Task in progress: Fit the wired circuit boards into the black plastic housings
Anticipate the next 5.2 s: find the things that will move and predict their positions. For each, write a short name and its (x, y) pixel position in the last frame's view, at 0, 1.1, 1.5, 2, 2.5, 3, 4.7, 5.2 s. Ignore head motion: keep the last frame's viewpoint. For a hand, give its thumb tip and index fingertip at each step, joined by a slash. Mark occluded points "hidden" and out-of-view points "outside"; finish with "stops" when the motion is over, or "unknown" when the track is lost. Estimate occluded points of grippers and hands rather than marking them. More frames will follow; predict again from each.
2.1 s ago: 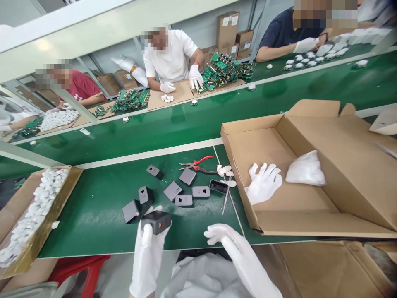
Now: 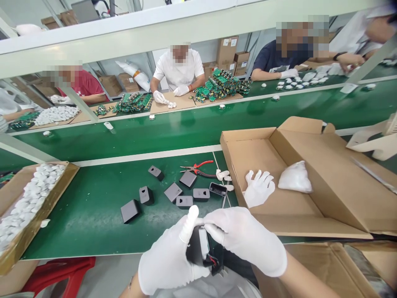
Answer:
black housing with wired circuit board: (200, 248) (200, 242) (206, 255) (209, 279) (208, 273) (213, 267) (187, 132) (187, 132)
left hand: (203, 266)/(194, 204) (212, 267)/(212, 225) (208, 270)/(210, 224) (201, 280)/(188, 208) (201, 281)/(195, 208) (203, 273)/(201, 212) (162, 172)/(166, 158) (131, 219)/(112, 206)
right hand: (212, 221)/(215, 232) (207, 233)/(194, 216) (204, 238)/(189, 218) (215, 231)/(212, 240) (211, 230)/(210, 238) (216, 239)/(204, 231) (245, 204)/(250, 189) (193, 214)/(186, 201)

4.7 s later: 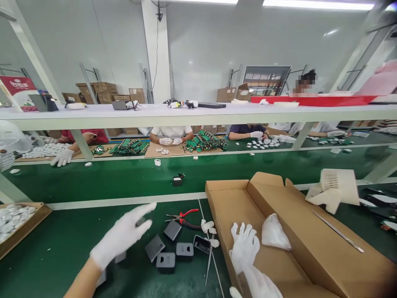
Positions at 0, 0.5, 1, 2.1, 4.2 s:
black plastic housing: (96, 276) (96, 276) (96, 264) (142, 251) (112, 262)
black plastic housing: (120, 256) (120, 256) (120, 256) (130, 254) (96, 270)
black plastic housing: (139, 220) (139, 220) (139, 220) (139, 220) outside
black plastic housing: (166, 262) (166, 262) hidden (160, 254) (124, 259)
left hand: (148, 219)/(153, 204) (95, 289)/(77, 266) (87, 261)/(94, 257) (128, 270)/(135, 236) outside/(64, 282)
right hand: (227, 263)/(232, 243) (173, 276)/(167, 258) (151, 262)/(145, 248) (170, 259)/(156, 246) (175, 274)/(173, 244)

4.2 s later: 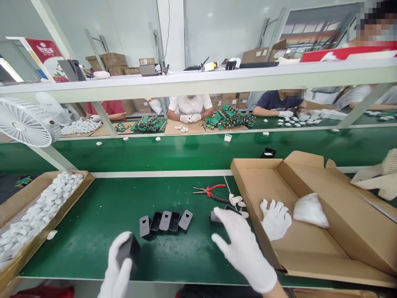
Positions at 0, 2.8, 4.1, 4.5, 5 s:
black plastic housing: (128, 250) hidden (160, 225) stops
black plastic housing: hidden hidden (213, 260) (218, 262) (218, 252)
left hand: (126, 248)/(123, 232) outside (211, 244)/(218, 248) (216, 246)/(216, 231) (208, 245)/(209, 244)

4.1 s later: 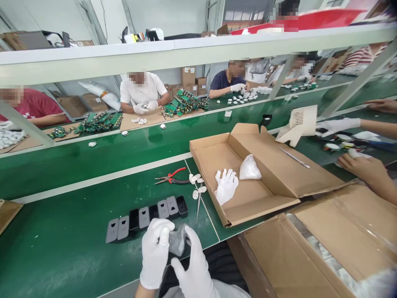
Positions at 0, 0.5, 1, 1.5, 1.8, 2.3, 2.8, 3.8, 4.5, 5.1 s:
black plastic housing: (177, 241) (178, 242) (182, 231) (180, 233) (197, 224) (195, 211) (193, 196) stops
small clear plastic bag: hidden hidden hidden hidden hidden hidden hidden (226, 146) (227, 161) (229, 156)
left hand: (166, 228)/(174, 229) (169, 229)/(171, 214) (165, 230)/(168, 228) (171, 248)/(174, 240) (170, 242)/(171, 234) (194, 240)/(197, 223) (204, 240)/(207, 245) (193, 171)/(195, 167) (231, 152)/(228, 154) (229, 146)/(226, 149)
right hand: (181, 258)/(187, 229) (185, 245)/(185, 240) (190, 240)/(191, 221) (182, 239)/(177, 219) (201, 216)/(194, 212) unknown

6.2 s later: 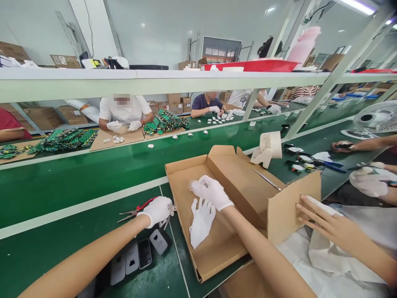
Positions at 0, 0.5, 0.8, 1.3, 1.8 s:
small clear plastic bag: (198, 188) (201, 192) (204, 185) (206, 184) (201, 181)
left hand: (171, 213)/(170, 213) (190, 194)/(195, 193) (203, 194)/(205, 194) (205, 181)/(205, 183) unknown
right hand: (201, 187)/(200, 186) (203, 193)/(206, 194) (207, 188)/(206, 192) (208, 190)/(207, 194) (203, 182)/(200, 186)

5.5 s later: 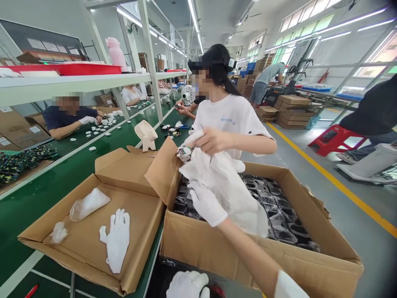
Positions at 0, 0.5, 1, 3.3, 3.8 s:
bunch of plastic-wrapped housings: hidden (194, 197) (195, 194) outside outside
right hand: (194, 196)/(194, 202) (199, 187)/(202, 174) (203, 191)/(202, 181) outside outside

